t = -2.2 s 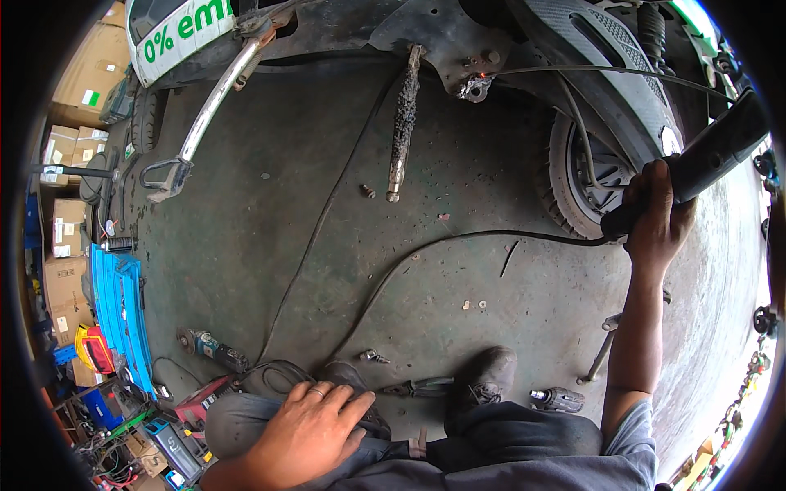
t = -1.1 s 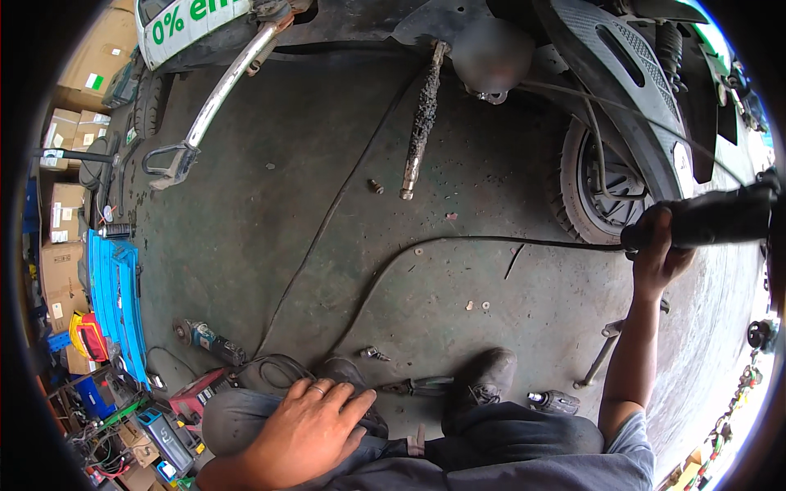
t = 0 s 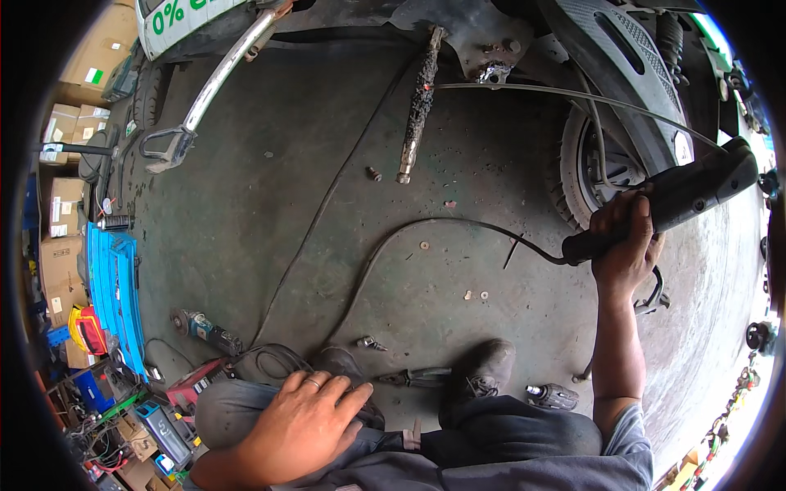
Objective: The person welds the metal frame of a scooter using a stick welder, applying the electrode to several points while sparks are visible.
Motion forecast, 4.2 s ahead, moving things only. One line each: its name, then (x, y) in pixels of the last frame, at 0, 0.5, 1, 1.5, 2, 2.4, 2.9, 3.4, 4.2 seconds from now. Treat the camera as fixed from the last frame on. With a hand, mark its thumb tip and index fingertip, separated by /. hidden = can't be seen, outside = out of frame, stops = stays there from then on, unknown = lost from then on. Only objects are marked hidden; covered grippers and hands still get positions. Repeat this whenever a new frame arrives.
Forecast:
black welding electrode holder with rod: (669, 199) (667, 197) (669, 196) (614, 306) (672, 300) (645, 279) (643, 278) (647, 279) (648, 283)
right hand: (643, 202)/(639, 187) (636, 198)/(635, 191) (636, 199)/(629, 193) (571, 299)/(583, 289) (638, 305)/(638, 298) (611, 295)/(609, 291) stops

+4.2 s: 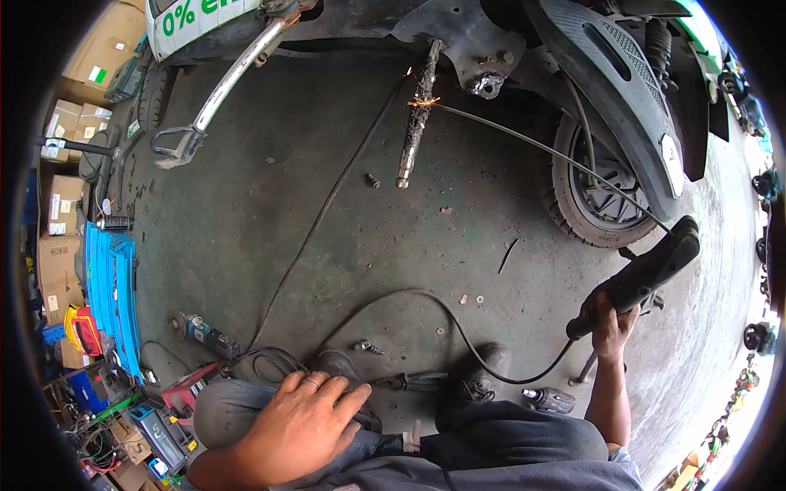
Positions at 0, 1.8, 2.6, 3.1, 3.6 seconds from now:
right hand: (602, 292)/(602, 289) (595, 297)/(601, 291) (607, 288)/(609, 284) (610, 290)/(611, 286) (620, 286)/(619, 281)

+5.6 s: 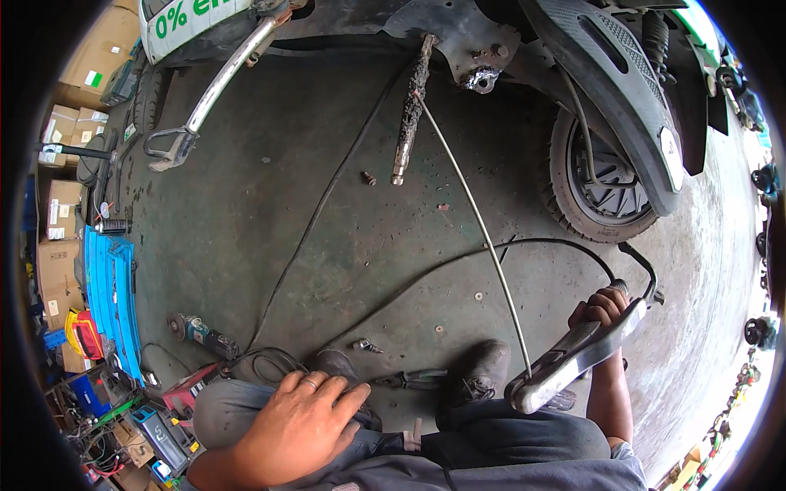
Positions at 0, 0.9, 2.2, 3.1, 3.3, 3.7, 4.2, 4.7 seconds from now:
black welding electrode holder with rod: (577, 350) (560, 345) (570, 347) (571, 345) (610, 334) (653, 286) stops
right hand: (580, 301)/(585, 311) (563, 309)/(568, 318) (564, 310)/(579, 319) (568, 303)/(575, 310) (584, 297)/(592, 296) (613, 277)/(620, 278) stops

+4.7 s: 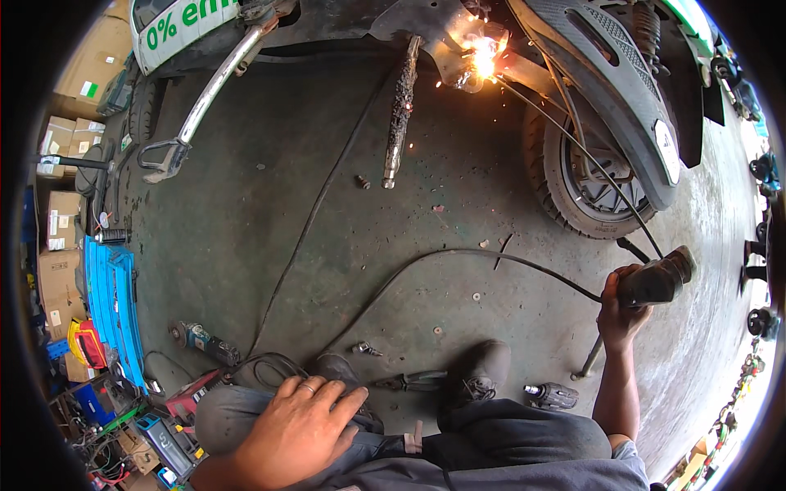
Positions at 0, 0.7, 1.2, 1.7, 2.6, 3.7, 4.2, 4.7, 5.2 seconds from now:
black welding electrode holder with rod: (650, 281) (648, 277) (653, 280) (653, 277) (654, 273) (651, 275) (650, 272) (654, 268) (580, 299)
right hand: (610, 274)/(617, 278) (609, 274)/(615, 272) (611, 277)/(619, 279) (614, 273)/(618, 276) (610, 272)/(618, 272) (613, 273)/(618, 274) (611, 271)/(615, 274) (613, 269)/(619, 268) (567, 307)/(562, 312)

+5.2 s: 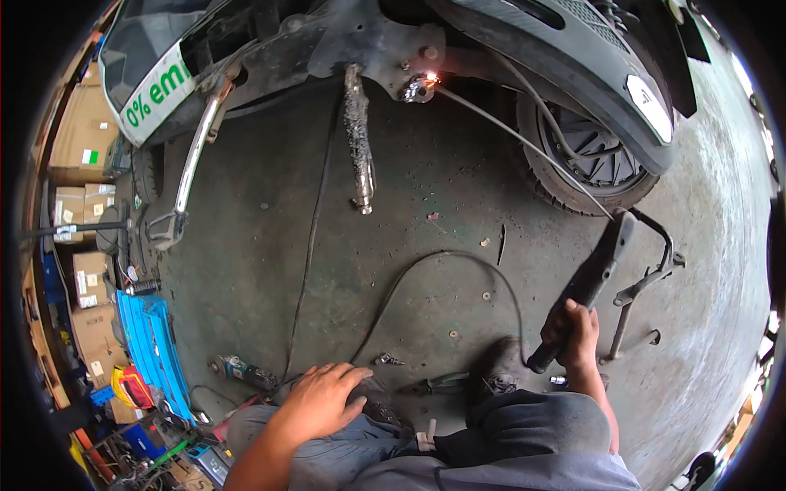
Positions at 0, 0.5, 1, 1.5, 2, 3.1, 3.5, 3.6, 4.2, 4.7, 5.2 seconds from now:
black welding electrode holder with rod: (586, 286) (630, 265) (632, 247) (633, 247) (629, 253) (612, 263) (624, 265) (623, 259) (621, 253) (622, 252) (587, 315)
left hand: (361, 404)/(362, 375) (372, 391)/(372, 361) stops
right hand: (573, 298)/(570, 302) (587, 280)/(590, 278) (583, 263)/(588, 257) (583, 261)/(587, 255) (577, 265)/(581, 260) (579, 278)/(578, 280) (575, 273)/(581, 268) (573, 269)/(580, 263) (571, 265)/(579, 258) (572, 264)/(579, 256) (560, 274)/(568, 278)

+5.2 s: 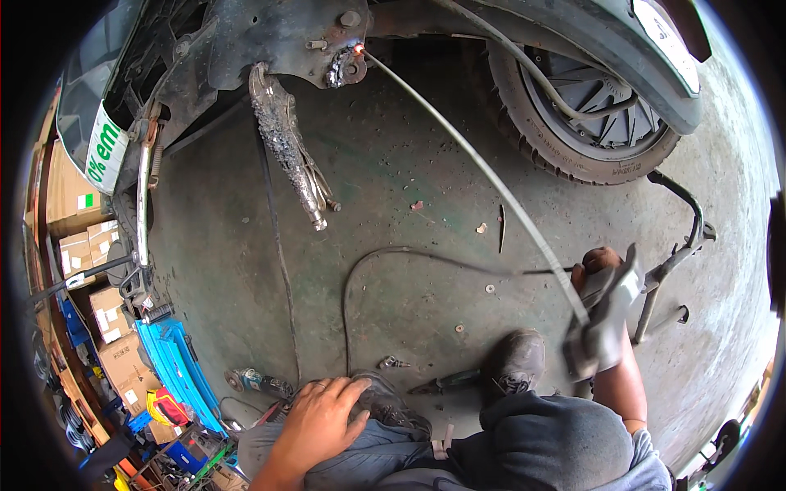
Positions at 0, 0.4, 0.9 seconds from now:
black welding electrode holder with rod: (604, 314) (633, 248) (561, 320)
right hand: (572, 263)/(581, 269) (587, 273)/(590, 274) (575, 271)/(582, 277)

